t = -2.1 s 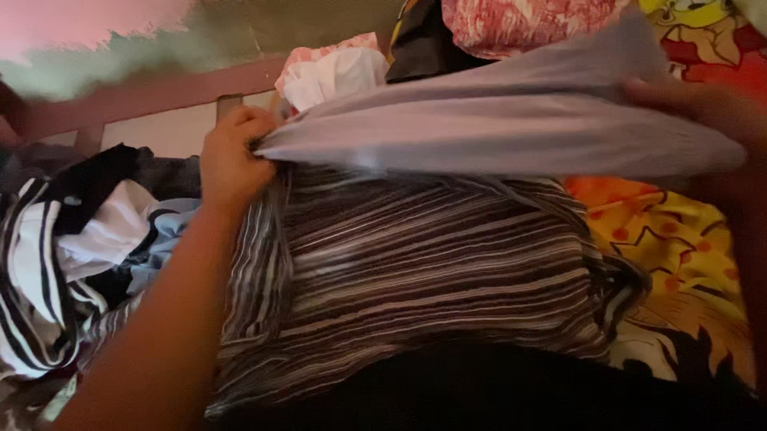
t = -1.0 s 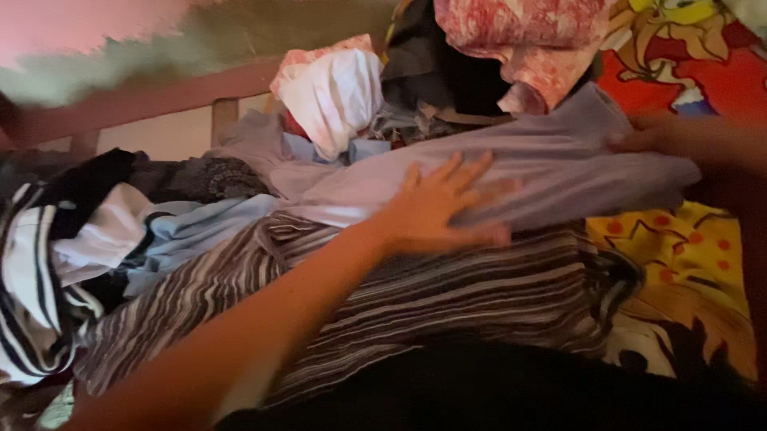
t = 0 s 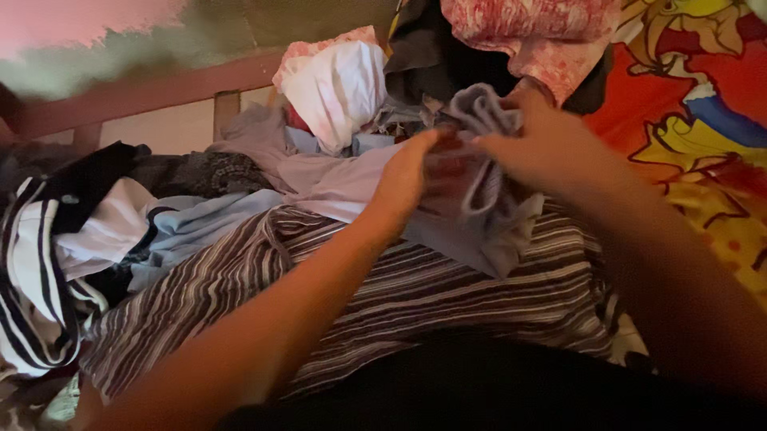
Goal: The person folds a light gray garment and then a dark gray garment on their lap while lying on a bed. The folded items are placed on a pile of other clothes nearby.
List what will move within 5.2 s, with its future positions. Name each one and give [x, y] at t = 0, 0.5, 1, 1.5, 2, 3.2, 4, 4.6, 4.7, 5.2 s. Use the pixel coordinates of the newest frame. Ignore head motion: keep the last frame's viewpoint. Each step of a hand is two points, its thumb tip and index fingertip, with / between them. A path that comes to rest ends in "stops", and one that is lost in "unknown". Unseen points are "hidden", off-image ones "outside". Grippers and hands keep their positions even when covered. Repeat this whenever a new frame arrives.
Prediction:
light gray garment: [437, 192] [452, 178] [426, 177] [431, 197] [427, 189] [397, 181] [422, 172] [469, 179] [483, 177] [538, 193]
left hand: [438, 139]/[456, 138] [460, 142]/[445, 107] [430, 143]/[407, 108] [437, 183]/[432, 133] [421, 209]/[410, 141] [478, 233]/[439, 146] [472, 226]/[493, 198] [584, 229]/[594, 218] [599, 229]/[625, 222] [484, 128]/[502, 130]
right hand: [473, 139]/[506, 100] [518, 103]/[515, 82] [483, 205]/[518, 161] [445, 133]/[441, 107] [460, 159]/[464, 123] [469, 144]/[481, 122] [514, 151]/[490, 152] [591, 135]/[577, 124] [619, 129]/[611, 127] [586, 93]/[579, 66]

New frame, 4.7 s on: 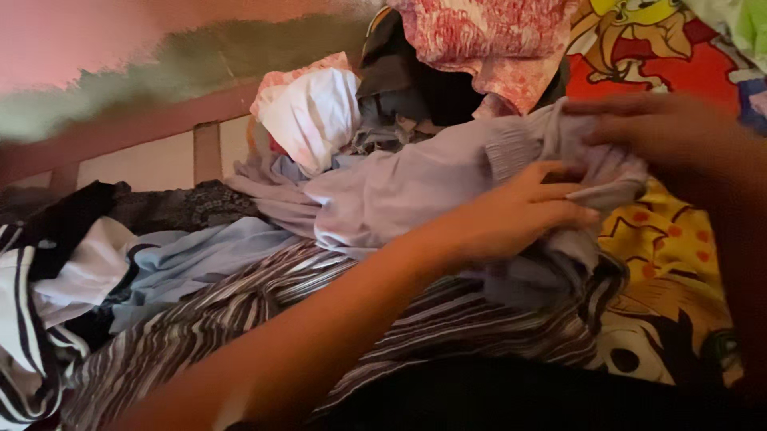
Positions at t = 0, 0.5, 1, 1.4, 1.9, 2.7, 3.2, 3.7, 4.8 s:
light gray garment: [461, 186] [514, 198] [411, 190] [408, 188] [401, 193] [406, 197] [534, 179] [570, 176] [578, 177]
left hand: [572, 230]/[597, 221] [455, 139]/[475, 139] [381, 93]/[427, 133] [388, 142]/[404, 152] [386, 99]/[386, 111] [385, 112]/[387, 134] [423, 130]/[419, 139] [394, 213]/[393, 196] [472, 133]/[487, 137]
right hand: [585, 132]/[579, 130] [549, 100]/[542, 76] [458, 110]/[440, 90] [461, 141]/[464, 114] [441, 195]/[444, 150] [422, 151]/[451, 157] [572, 130]/[593, 107] [622, 124]/[620, 130] [598, 127]/[656, 81]

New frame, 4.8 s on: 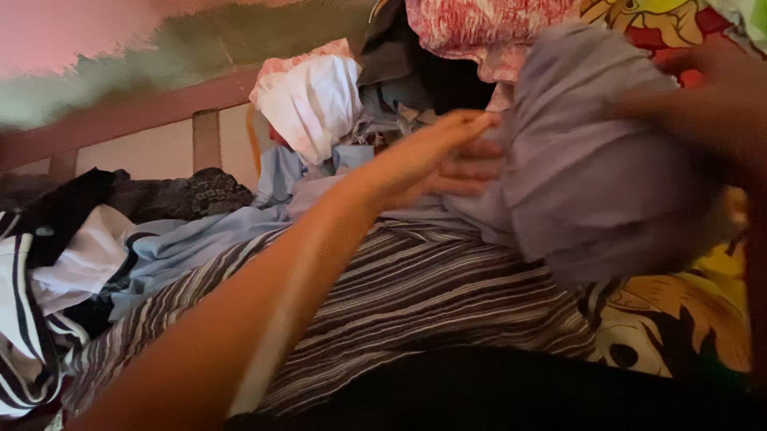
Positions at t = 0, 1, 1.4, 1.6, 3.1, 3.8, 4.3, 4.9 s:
light gray garment: [581, 168] [417, 194] [411, 206] [415, 210] [547, 181] [452, 153] [462, 156] [464, 137]
left hand: [474, 122]/[489, 127] [396, 98]/[418, 120] [435, 117]/[431, 89] [449, 134]/[453, 110] [444, 75]/[482, 129] [397, 64]/[440, 81] [397, 42]/[373, 37] [395, 45]/[406, 66]
right hand: [603, 115]/[664, 68] [452, 129]/[450, 84] [453, 153]/[471, 91] [462, 154]/[487, 113] [542, 94]/[576, 92] [533, 67]/[494, 101] [494, 96]/[482, 112] [590, 73]/[494, 128]

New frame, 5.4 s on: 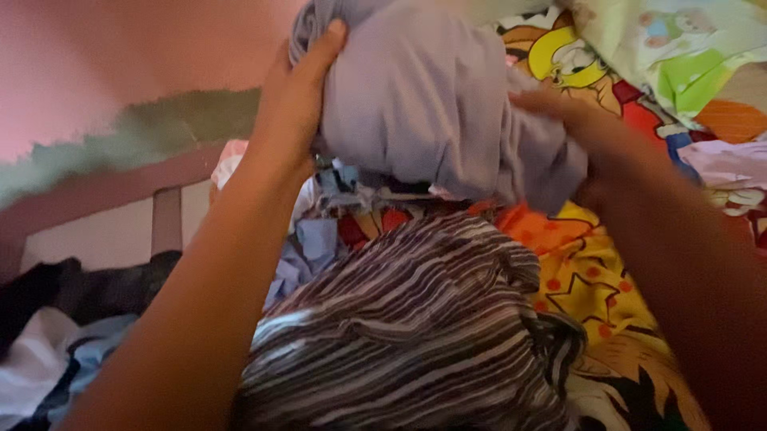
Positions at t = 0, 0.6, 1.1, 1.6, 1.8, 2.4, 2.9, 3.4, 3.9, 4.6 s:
light gray garment: [425, 102] [412, 66] [403, 95] [406, 75] [403, 70] [415, 97] stops
left hand: [335, 32]/[339, 28] [372, 43]/[346, 28] [366, 100]/[349, 83] [360, 64]/[343, 52] [359, 51]/[327, 34] [305, 174]/[269, 127] [241, 242]/[219, 191] [182, 292]/[166, 249] [197, 301]/[183, 262] [144, 272]/[110, 255]
right hand: [557, 52]/[498, 81] [453, 71]/[463, 41] [447, 112]/[454, 81] [449, 89]/[457, 55] [441, 83]/[450, 33] [327, 194]/[312, 136] [295, 234]/[281, 179] [263, 262]/[248, 210] [266, 270]/[252, 219] [266, 272]/[255, 221]

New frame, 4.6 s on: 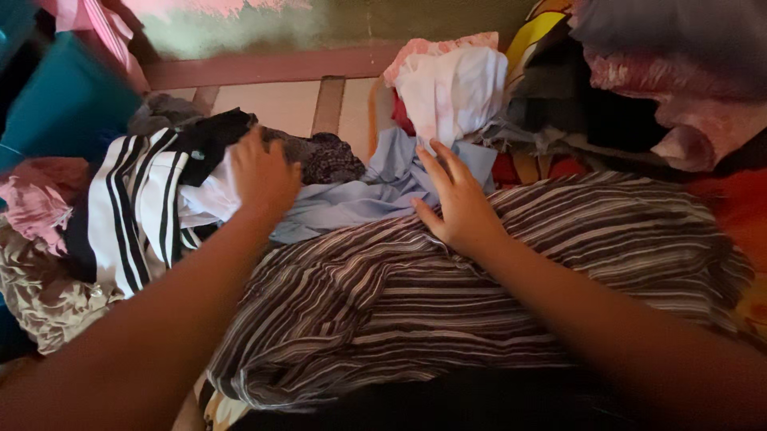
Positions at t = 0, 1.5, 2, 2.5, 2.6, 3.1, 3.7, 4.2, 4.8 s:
dark gray garment: [164, 115] [163, 91] [270, 140] [488, 164] [529, 173] [610, 208] outside [695, 234] [683, 232]
left hand: [298, 167]/[277, 143] [232, 138]/[212, 130] [325, 181]/[322, 170] [475, 190]/[459, 175] [477, 197]/[459, 181] [485, 193]/[463, 151] [601, 246]/[565, 209] [524, 141]/[517, 91] [527, 162]/[526, 103]
right hand: [413, 203]/[421, 148] [362, 150]/[365, 95] [376, 204]/[384, 144] [469, 183]/[485, 162] [504, 168]/[515, 157] [663, 164]/[699, 131] outside outside outside

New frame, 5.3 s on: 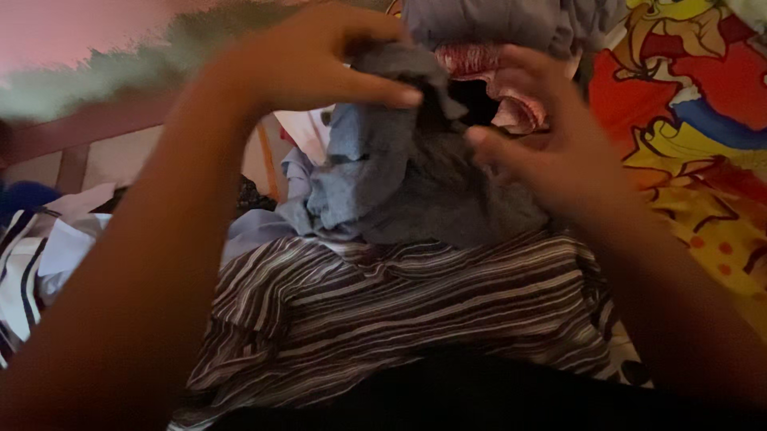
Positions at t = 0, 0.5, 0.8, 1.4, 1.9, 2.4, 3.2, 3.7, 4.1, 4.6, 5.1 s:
dark gray garment: [413, 162] [440, 177] [428, 192] [430, 180] [446, 162] [428, 159] [441, 178] [439, 180] [461, 180] [482, 165] [445, 165]
left hand: [407, 109]/[407, 71] [403, 198]/[403, 141] [362, 212]/[379, 159] [396, 156]/[388, 120] [421, 168]/[407, 121] [420, 89]/[421, 98] [427, 125]/[428, 145] [456, 168]/[456, 162] [439, 186]/[429, 166] [304, 125]/[317, 115] [449, 66]/[469, 75]
right hand: [476, 138]/[511, 57] [513, 157]/[510, 132] [488, 211]/[490, 152] [484, 220]/[484, 150] [520, 140]/[508, 138] [523, 112]/[514, 111] [482, 150]/[486, 155] [486, 167]/[474, 170] [538, 161]/[512, 156] [706, 112]/[648, 113] [481, 168]/[508, 103]

